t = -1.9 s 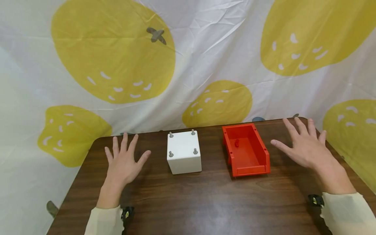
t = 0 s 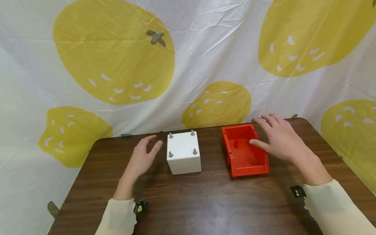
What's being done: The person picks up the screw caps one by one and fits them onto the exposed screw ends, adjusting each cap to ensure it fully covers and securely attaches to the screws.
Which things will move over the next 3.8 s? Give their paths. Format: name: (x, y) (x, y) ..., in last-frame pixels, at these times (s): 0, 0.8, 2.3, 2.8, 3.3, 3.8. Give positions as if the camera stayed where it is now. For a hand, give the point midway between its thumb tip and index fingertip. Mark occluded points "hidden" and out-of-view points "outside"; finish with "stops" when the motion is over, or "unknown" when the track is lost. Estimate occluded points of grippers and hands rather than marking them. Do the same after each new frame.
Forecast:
left hand: (163, 137) (170, 138) (173, 141) stops
right hand: (251, 130) (240, 135) (233, 144) (231, 142) (233, 144) (235, 143)

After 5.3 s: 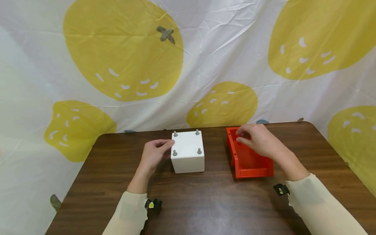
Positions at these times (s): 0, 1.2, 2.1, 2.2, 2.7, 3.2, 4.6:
small red screw cap: (238, 136) (215, 140) (201, 145) (200, 145) (199, 147) stops
right hand: (237, 138) (215, 141) (202, 147) (201, 147) (199, 149) (199, 151) (209, 143)

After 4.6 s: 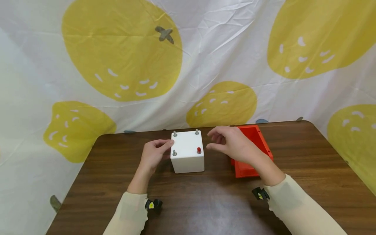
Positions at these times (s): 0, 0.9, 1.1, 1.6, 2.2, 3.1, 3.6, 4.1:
right hand: (209, 143) (229, 134) (232, 135) (237, 136) (238, 140) stops

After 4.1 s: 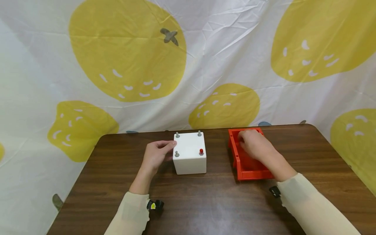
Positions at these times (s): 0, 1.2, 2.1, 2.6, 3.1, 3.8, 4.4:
small red screw cap: (241, 140) (226, 126) (212, 125) (206, 126) (202, 127) (199, 129) (199, 132)
right hand: (239, 142) (225, 127) (211, 127) (206, 127) (202, 129) (199, 132) (199, 134)

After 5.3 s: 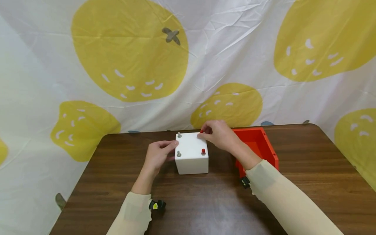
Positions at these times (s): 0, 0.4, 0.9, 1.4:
right hand: (201, 135) (205, 133) (218, 131) (229, 133)

